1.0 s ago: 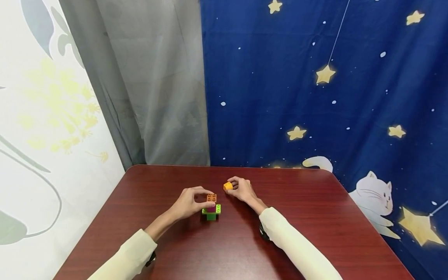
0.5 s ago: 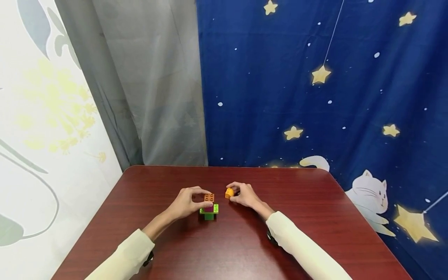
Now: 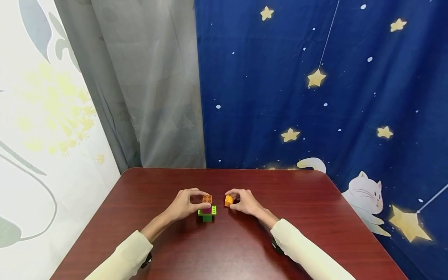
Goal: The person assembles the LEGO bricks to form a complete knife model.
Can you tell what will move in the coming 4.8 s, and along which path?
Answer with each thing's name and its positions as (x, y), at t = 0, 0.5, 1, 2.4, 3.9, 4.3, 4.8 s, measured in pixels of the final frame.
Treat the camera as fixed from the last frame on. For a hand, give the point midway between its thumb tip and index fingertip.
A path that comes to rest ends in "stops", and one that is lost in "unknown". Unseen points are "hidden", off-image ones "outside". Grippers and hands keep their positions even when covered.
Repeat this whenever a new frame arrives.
yellow curved LEGO brick: (229, 201) (228, 195) (225, 188) (207, 195) stops
right hand: (224, 201) (221, 195) (220, 189) (202, 196) stops

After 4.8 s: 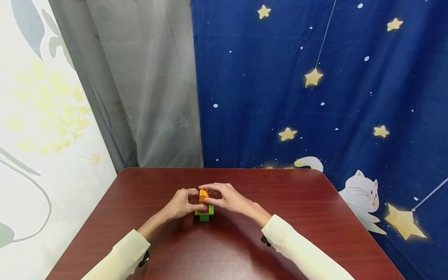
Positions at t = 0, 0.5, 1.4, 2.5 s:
yellow curved LEGO brick: (204, 194) (203, 195) (204, 194) (229, 186)
green, pink and orange LEGO stack: (204, 210) (204, 210) (205, 210) (227, 206)
left hand: (202, 204) (202, 205) (202, 207) (220, 200)
right hand: (198, 195) (197, 196) (200, 197) (226, 194)

